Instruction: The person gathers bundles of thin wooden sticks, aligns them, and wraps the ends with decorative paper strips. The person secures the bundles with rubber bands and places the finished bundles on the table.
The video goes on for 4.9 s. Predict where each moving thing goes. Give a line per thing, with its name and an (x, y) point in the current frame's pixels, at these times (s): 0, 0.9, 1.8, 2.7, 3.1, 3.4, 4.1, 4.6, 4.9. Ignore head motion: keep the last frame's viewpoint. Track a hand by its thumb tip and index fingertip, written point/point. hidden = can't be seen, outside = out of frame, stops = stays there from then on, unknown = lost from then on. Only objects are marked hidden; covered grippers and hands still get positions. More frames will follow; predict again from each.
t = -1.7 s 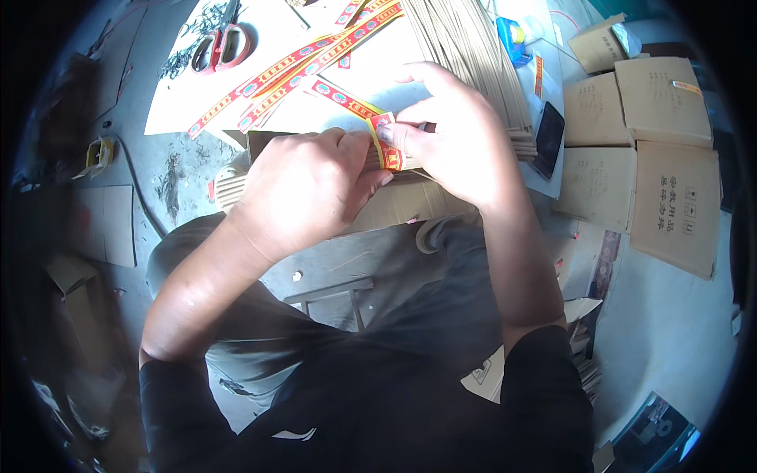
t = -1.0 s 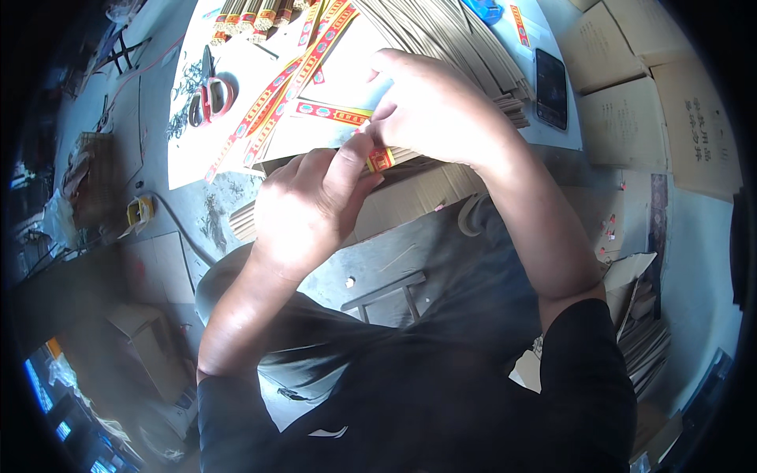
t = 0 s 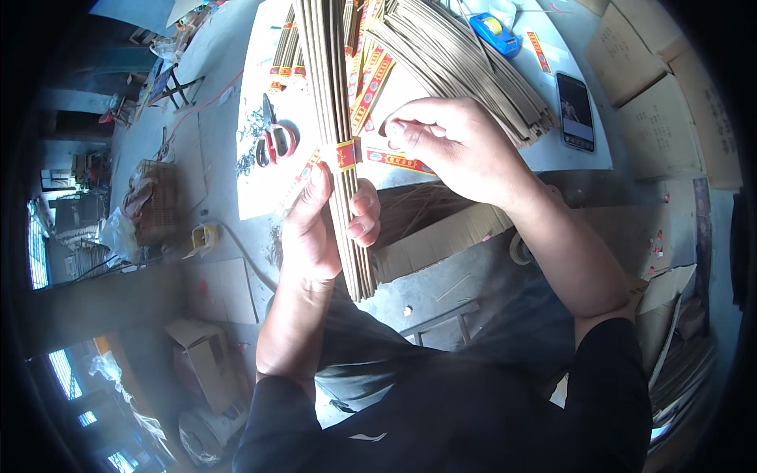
bundle of thin wooden sticks: (336, 132) (323, 111) (328, 100) (332, 95) (327, 88) (328, 89) (328, 90) (317, 85) (304, 101)
red and yellow paper strip: (342, 155) (338, 146) (341, 121) (343, 120) (341, 119) (342, 119) (341, 119) (335, 120) (331, 145)
left hand: (308, 169)/(354, 154) (307, 159)/(358, 134) (326, 135)/(357, 114) (328, 133)/(363, 108) (327, 132)/(362, 107) (327, 132)/(363, 106) (324, 131)/(363, 106) (313, 133)/(353, 112) (297, 162)/(360, 127)
right hand: (394, 131)/(385, 122) (436, 83)/(432, 72) (511, 39)/(516, 43) (506, 32)/(505, 36) (509, 32)/(509, 37) (511, 37)/(512, 41) (513, 43)/(514, 44) (522, 50)/(528, 49) (470, 89)/(467, 93)

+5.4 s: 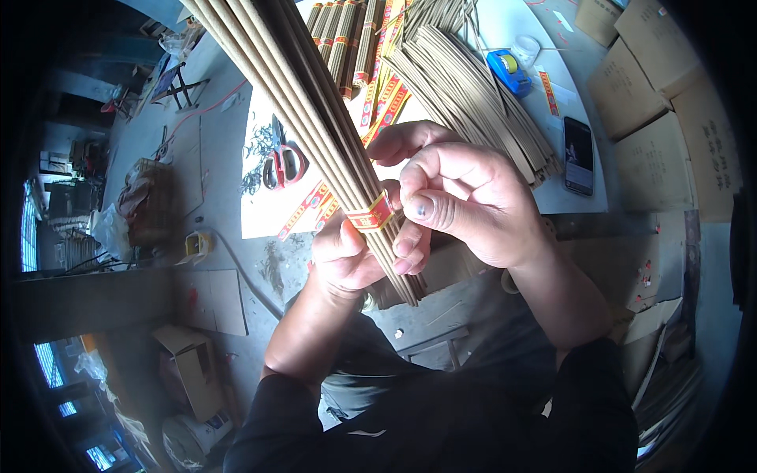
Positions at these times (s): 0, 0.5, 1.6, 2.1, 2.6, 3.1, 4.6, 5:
bundle of thin wooden sticks: (339, 154) (340, 163) (359, 159) (344, 162) (344, 153) (334, 153) (486, 166) (458, 128)
red and yellow paper strip: (371, 215) (376, 226) (378, 228) (369, 230) (372, 219) (364, 217) (465, 211) (431, 172)
left hand: (315, 233)/(406, 196) (328, 242)/(408, 202) (340, 234)/(417, 202) (313, 236)/(404, 201) (324, 231)/(401, 203) (321, 239)/(385, 200) (478, 246)/(469, 237) (467, 168)/(463, 148)
right hand: (406, 202)/(404, 204) (405, 202)/(405, 202) (400, 215)/(400, 193) (387, 229)/(388, 195) (395, 211)/(403, 198) (377, 235)/(387, 203) (471, 109)/(467, 82) (387, 102)/(378, 61)

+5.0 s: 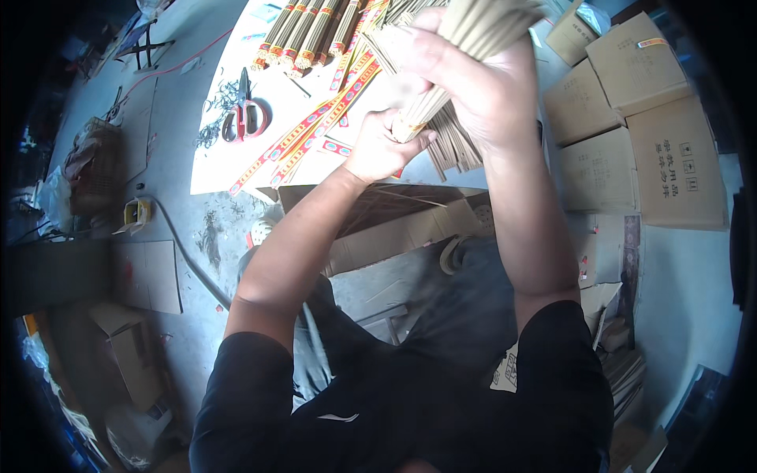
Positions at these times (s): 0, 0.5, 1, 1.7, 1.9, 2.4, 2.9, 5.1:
bundle of thin wooden sticks: (440, 92) (482, 119) (441, 175) (430, 183) (432, 187) (430, 187) (433, 187) (436, 188)
red and yellow paper strip: (408, 127) (442, 161) (428, 185) (406, 224) (399, 236) (397, 242) (398, 240) hidden
left hand: (433, 136)/(431, 119) (419, 195)/(413, 190) (450, 229)/(443, 183) (447, 193)/(439, 194) (465, 217)/(454, 214) (456, 204)/(445, 208) (457, 201)/(444, 206) (458, 192)/(446, 201)
right hand: (402, 48)/(404, 16) (527, 51)/(517, 28) (457, 105)/(450, 98) (433, 109)/(419, 81) (452, 119)/(420, 82) (435, 113)/(415, 78) (438, 114)/(416, 88) (486, 104)/(445, 92)

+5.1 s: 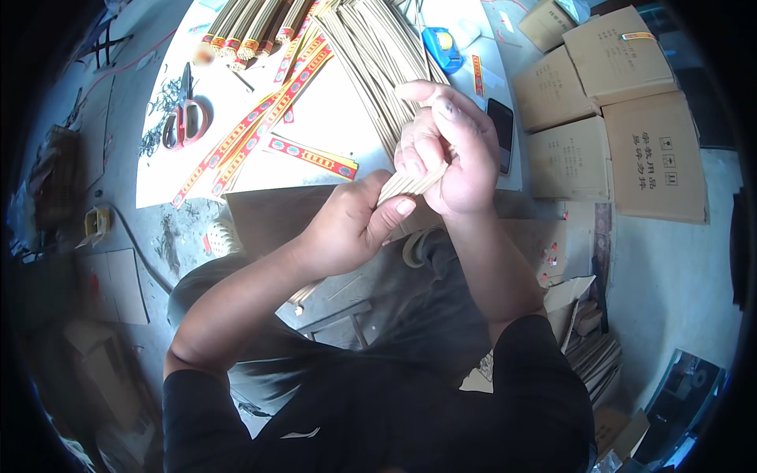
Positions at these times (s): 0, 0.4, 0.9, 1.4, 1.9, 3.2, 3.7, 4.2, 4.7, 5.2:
bundle of thin wooden sticks: (384, 199) (384, 203) (389, 198) (387, 214) (380, 199) (243, 195) (257, 185) (298, 182) (297, 188) (288, 175)
red and yellow paper strip with white back: (312, 157) (312, 157) (312, 157) (312, 157) (312, 157) (307, 164) (341, 127) (367, 164) (377, 154) (415, 140)
left hand: (411, 201)/(399, 207) (414, 191)/(413, 195) (414, 207)/(404, 193) (410, 222)/(405, 219) (384, 208)/(383, 206) (220, 142)/(263, 150) (254, 143)/(282, 142) (304, 187)/(329, 165) (303, 206)/(320, 175) (292, 190)/(309, 163)
right hand: (445, 97)/(394, 82) (435, 97)/(404, 101) (463, 103)/(412, 134) (453, 128)/(420, 163) (420, 130)/(378, 137) (341, 177)/(336, 172) (355, 143)/(356, 138) (380, 161)/(373, 159) (396, 156)/(393, 146) (434, 145)/(435, 140)

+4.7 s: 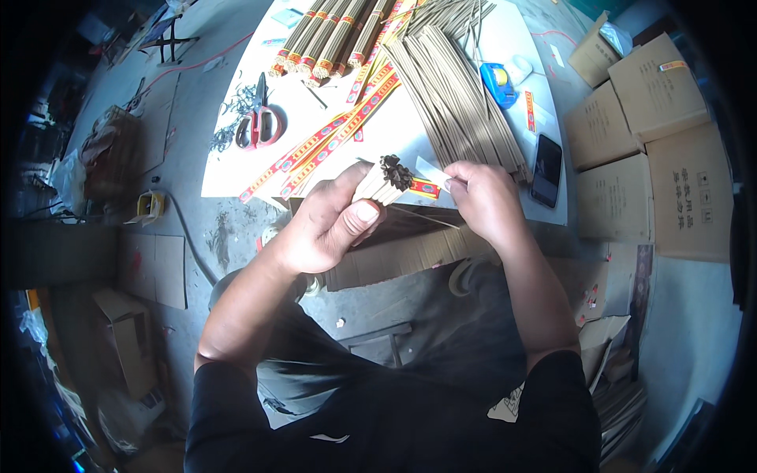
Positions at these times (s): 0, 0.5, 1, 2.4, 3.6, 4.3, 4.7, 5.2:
bundle of thin wooden sticks: (369, 195) (360, 184) (370, 197) (374, 197) (384, 194) (402, 213) (406, 209) (406, 205)
red and yellow paper strip with white back: (438, 177) (471, 169) (452, 182) (439, 209) (416, 222) (418, 223) (424, 218) (422, 218)
left hand: (375, 209)/(389, 188) (365, 196)/(379, 177) (379, 213)/(388, 179) (380, 216)/(392, 175) (401, 194)/(402, 187) (407, 222)/(402, 215) (402, 202)/(421, 193) (404, 197)/(423, 183)
right hand: (454, 181)/(452, 172) (489, 175)/(490, 171) (459, 177)/(452, 169) (442, 202)/(435, 195) (433, 210)/(423, 200) (428, 201)/(422, 199) (436, 187)/(427, 189) (425, 195)/(435, 190)

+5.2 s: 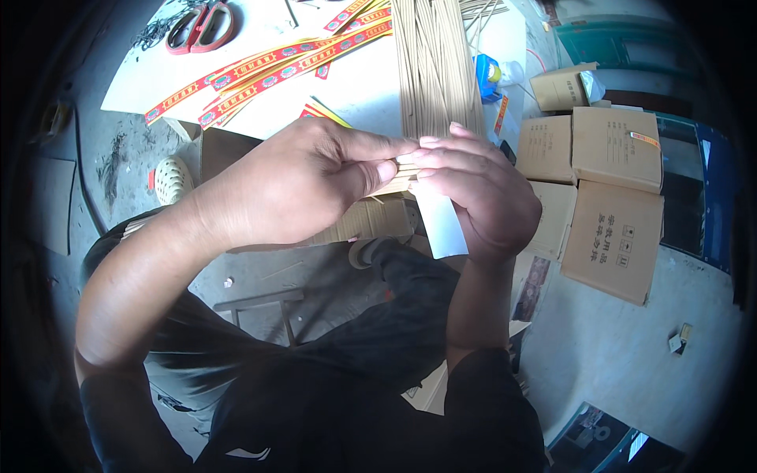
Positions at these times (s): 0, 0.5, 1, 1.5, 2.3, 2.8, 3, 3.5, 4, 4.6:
bundle of thin wooden sticks: (384, 180) (353, 170) (348, 174) (359, 175) (366, 178) (369, 207) (374, 201) (371, 198) (364, 199) (324, 165)
red and yellow paper strip with white back: (436, 215) (427, 228) (422, 232) (432, 230) (429, 222) (431, 221) (428, 220) (426, 211) (470, 190) (419, 162)
left hand: (389, 170)/(412, 158) (380, 147)/(401, 136) (380, 144)/(393, 134) (385, 155)/(404, 143) (383, 167)/(397, 160) (388, 198)/(397, 186) (388, 193)/(395, 180) (382, 195)/(393, 181) (371, 198)/(383, 186) (362, 128)/(378, 119)
right hand: (417, 177)/(432, 175) (423, 199)/(438, 205) (423, 212)/(440, 212) (436, 211)/(441, 208) (432, 202)/(438, 204) (415, 194)/(419, 195) (424, 186)/(421, 187) (421, 183)/(418, 183) (460, 170)/(464, 168) (406, 169)/(413, 152)

